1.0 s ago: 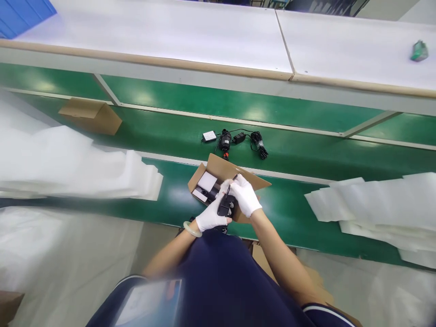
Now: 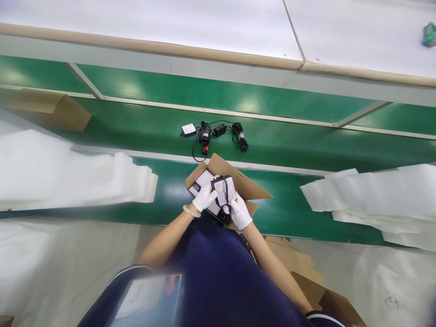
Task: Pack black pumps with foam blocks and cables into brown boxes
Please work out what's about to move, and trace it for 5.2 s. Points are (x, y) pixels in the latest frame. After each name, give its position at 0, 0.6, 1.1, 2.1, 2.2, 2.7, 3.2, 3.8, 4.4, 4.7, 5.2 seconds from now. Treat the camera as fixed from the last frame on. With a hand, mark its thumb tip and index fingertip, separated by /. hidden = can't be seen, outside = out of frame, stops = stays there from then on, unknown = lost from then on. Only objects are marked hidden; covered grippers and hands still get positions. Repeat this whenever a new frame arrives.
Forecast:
black finned controller with cable: (223, 191) (216, 184) hidden hidden hidden hidden hidden hidden hidden hidden hidden
black power adapter with cord: hidden (221, 218) (221, 218) (221, 218) (221, 218) (221, 218) (221, 218) (218, 222) (214, 193) (211, 190) (211, 193)
left hand: (220, 189)/(222, 178) (208, 186)/(206, 174) (202, 188)/(201, 179) (202, 188)/(200, 177) (202, 188)/(200, 177) (203, 186)/(200, 177) (208, 191)/(209, 184) (219, 191)/(222, 188) (205, 212)/(211, 215) (207, 212)/(208, 206) (206, 220)/(201, 207)
right hand: (228, 195)/(224, 190) (224, 187)/(228, 178) unknown

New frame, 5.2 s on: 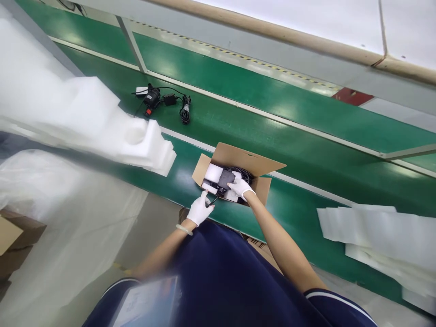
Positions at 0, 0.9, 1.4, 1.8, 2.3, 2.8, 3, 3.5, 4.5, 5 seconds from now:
left hand: (212, 206)/(209, 193) (212, 194)/(217, 192) (212, 194)/(213, 191) (209, 183)/(209, 185) (206, 188)/(208, 188) (226, 195)/(233, 175) (225, 193)/(233, 174) (227, 190)/(231, 173) (211, 190)/(216, 174) (231, 202)/(242, 191)

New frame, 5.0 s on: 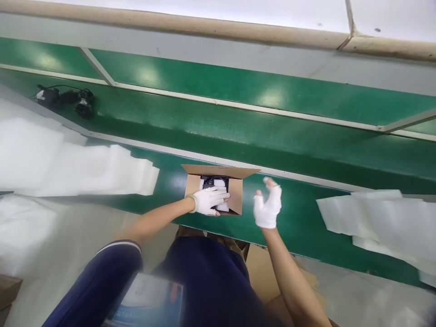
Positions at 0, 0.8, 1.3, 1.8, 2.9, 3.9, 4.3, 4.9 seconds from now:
brown cardboard box: (215, 191) (214, 200) (211, 200) (216, 194) stops
left hand: (218, 215)/(228, 201) (190, 215)/(190, 215) (200, 205)/(205, 201) (207, 192)/(210, 191) (191, 198)/(195, 190) (204, 205)/(207, 200) (205, 206)/(207, 200) (208, 208)/(206, 200)
right hand: (259, 191)/(264, 177) (237, 197)/(235, 190) (237, 194)/(237, 188) (237, 195)/(238, 189) (238, 206)/(240, 195) (227, 211)/(225, 205) (215, 215)/(211, 216) (216, 209)/(211, 206)

